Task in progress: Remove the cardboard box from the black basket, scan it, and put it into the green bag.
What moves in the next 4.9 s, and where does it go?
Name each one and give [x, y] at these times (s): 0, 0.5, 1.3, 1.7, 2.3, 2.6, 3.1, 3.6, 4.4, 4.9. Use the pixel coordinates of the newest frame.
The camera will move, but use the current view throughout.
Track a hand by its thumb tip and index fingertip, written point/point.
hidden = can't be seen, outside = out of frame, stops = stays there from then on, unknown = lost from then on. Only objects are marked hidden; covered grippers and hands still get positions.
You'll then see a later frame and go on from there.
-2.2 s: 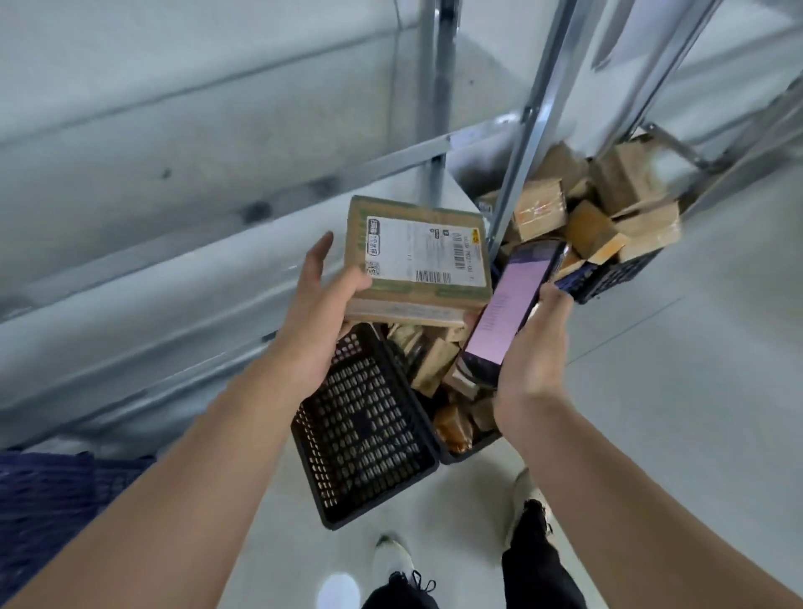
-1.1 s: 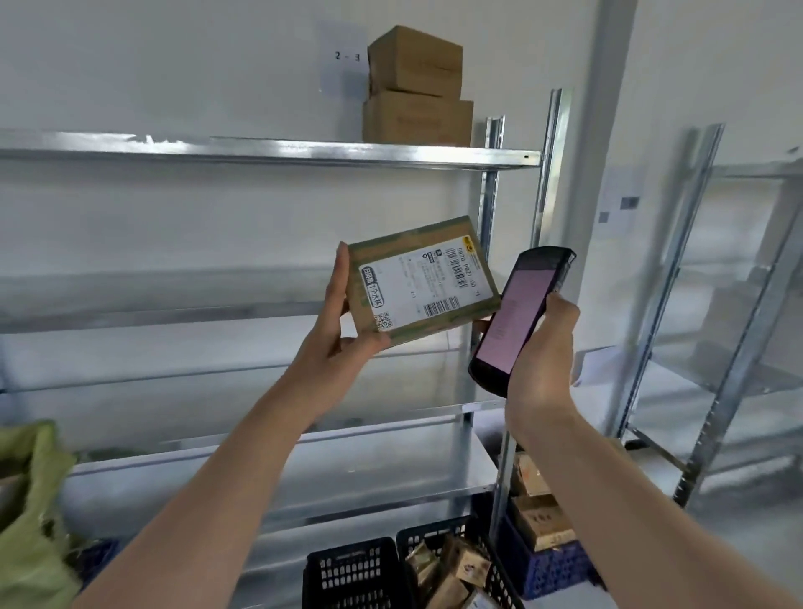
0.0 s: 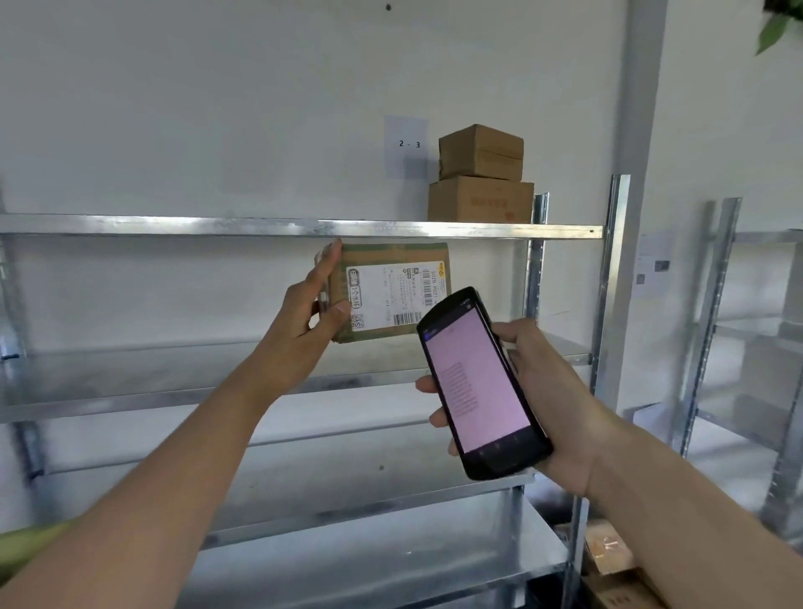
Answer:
black handheld scanner: [481, 383] [461, 384] [418, 361] [307, 410] outside outside outside outside outside outside
flat cardboard box with green tape: [389, 291] [378, 282] [343, 315] [209, 390] outside outside outside outside outside outside
left hand: [344, 302]/[342, 243] [333, 289]/[332, 235] [305, 323]/[264, 274] [161, 414]/[114, 363] outside outside outside outside outside outside
right hand: [494, 324]/[440, 348] [463, 319]/[409, 350] [445, 325]/[395, 324] [333, 373]/[281, 380] outside outside outside outside outside outside

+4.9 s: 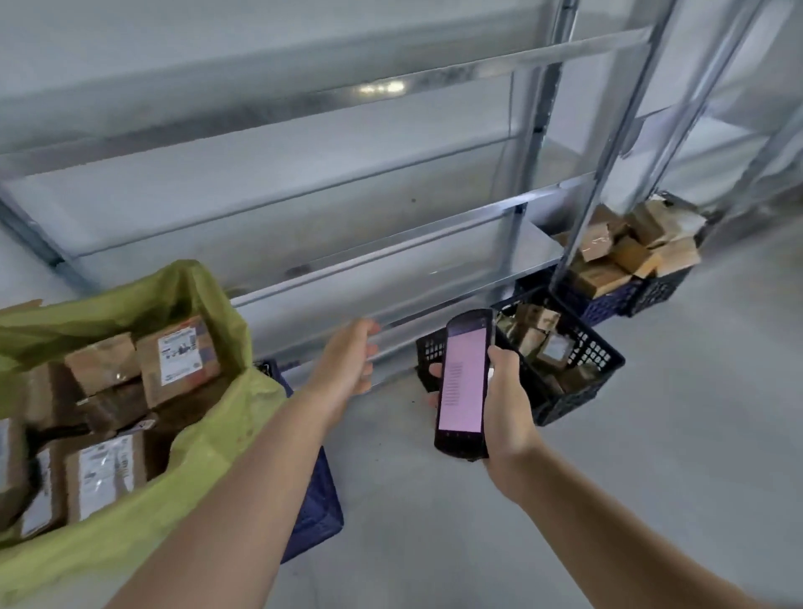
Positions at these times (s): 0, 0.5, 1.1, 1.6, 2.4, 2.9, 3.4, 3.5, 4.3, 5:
black handheld scanner: [465, 383] [605, 331] [629, 304] [611, 341] [595, 360] [598, 331] [588, 283] [590, 274] [759, 145] outside
cardboard box with orange tape: hidden hidden [551, 388] [551, 388] [552, 383] [559, 341] [549, 291] [548, 280] [676, 128] outside
left hand: [368, 325]/[382, 331] [533, 277]/[534, 287] [580, 280]/[580, 289] [569, 332]/[569, 338] [561, 377]/[540, 370] [557, 353]/[547, 330] [540, 310]/[537, 278] [539, 301]/[536, 267] [671, 120]/[596, 101] outside
right hand: [488, 355]/[445, 364] [629, 310]/[589, 315] [641, 294]/[615, 300] [615, 332]/[601, 343] [597, 351]/[586, 358] [603, 322]/[589, 329] [594, 277]/[583, 283] [596, 268]/[588, 276] [795, 119]/[731, 132] outside

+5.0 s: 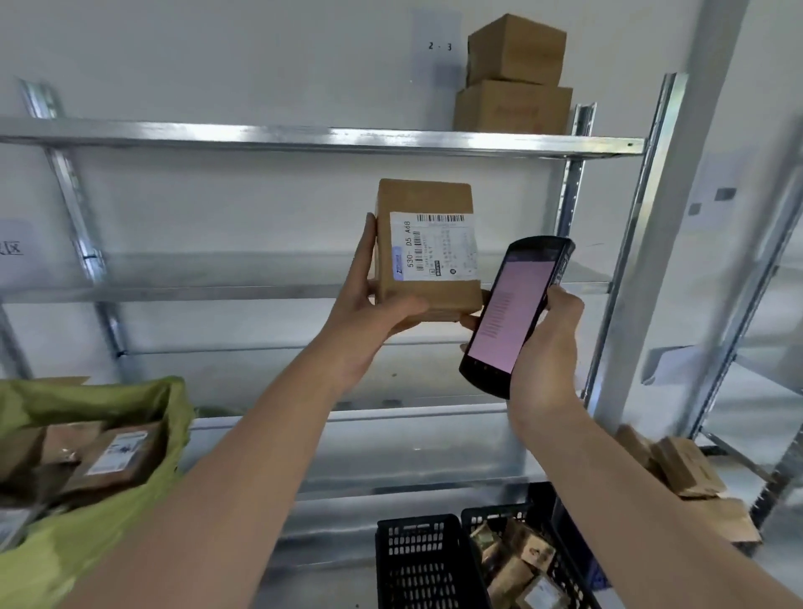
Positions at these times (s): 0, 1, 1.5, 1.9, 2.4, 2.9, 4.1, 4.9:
black handheld scanner: [516, 316] [411, 273] [440, 281] [415, 308] [426, 319] [446, 326] [106, 320] [61, 374]
cardboard box with orange tape: [428, 249] [327, 247] [341, 241] [341, 221] [359, 219] [376, 220] [23, 291] outside
left hand: [428, 308]/[379, 218] [275, 245]/[283, 233] [310, 282]/[283, 206] [317, 257]/[296, 180] [337, 253]/[318, 173] [348, 258]/[338, 176] [9, 334]/outside outside
right hand: [542, 291]/[493, 290] [431, 251]/[395, 252] [464, 250]/[427, 250] [433, 256]/[389, 277] [440, 258]/[391, 285] [459, 264]/[402, 290] [129, 290]/[87, 293] [74, 352]/[53, 364]

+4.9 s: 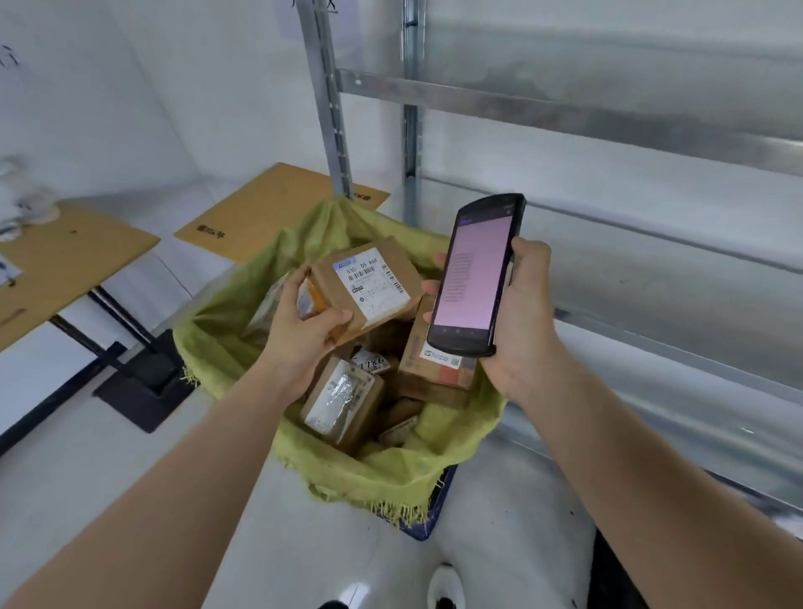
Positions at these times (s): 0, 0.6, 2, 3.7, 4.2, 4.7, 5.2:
black handheld scanner: [476, 274] [429, 288] outside outside outside outside outside
cardboard box with orange tape: [366, 288] [340, 329] hidden hidden hidden hidden hidden
left hand: [349, 325]/[318, 272] [328, 278]/[327, 243] outside outside outside outside outside
right hand: [508, 243]/[459, 247] [464, 266]/[426, 257] unknown

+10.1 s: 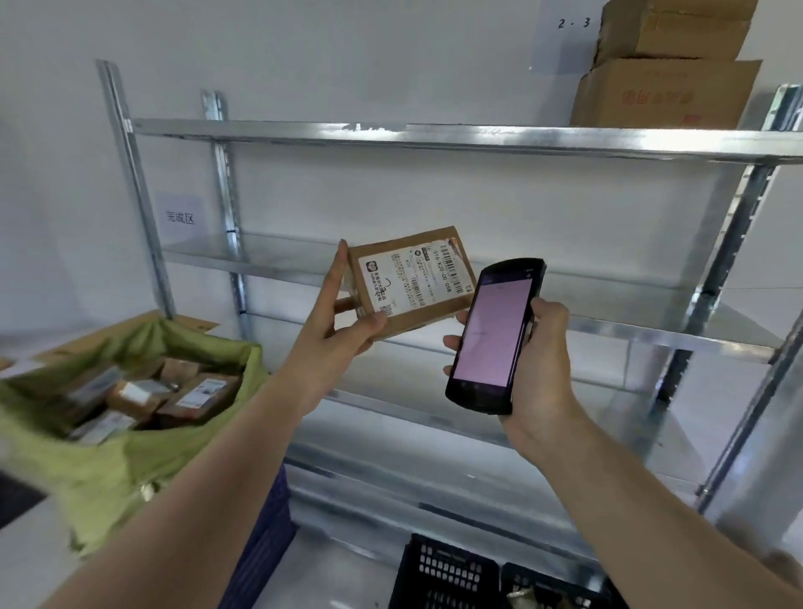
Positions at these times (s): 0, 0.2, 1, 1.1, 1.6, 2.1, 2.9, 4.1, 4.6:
black handheld scanner: [494, 335] [375, 332] [182, 326] [186, 322] [171, 311] [161, 328] [202, 402] outside outside
brown cardboard box with clear tape and large label: [413, 281] [286, 287] [129, 307] [131, 307] [120, 323] [114, 331] [84, 334] hidden hidden
left hand: [385, 315]/[342, 242] [289, 319]/[245, 254] [123, 334]/[97, 297] [129, 329]/[98, 299] [115, 332]/[73, 332] [119, 336]/[108, 346] [196, 352]/[200, 362] [503, 519]/[508, 533] outside
right hand: [529, 300]/[477, 293] [401, 302]/[363, 298] [199, 308]/[167, 316] [199, 304]/[173, 313] [183, 296]/[162, 306] [173, 313]/[160, 323] [218, 385]/[208, 391] outside/[504, 601] outside

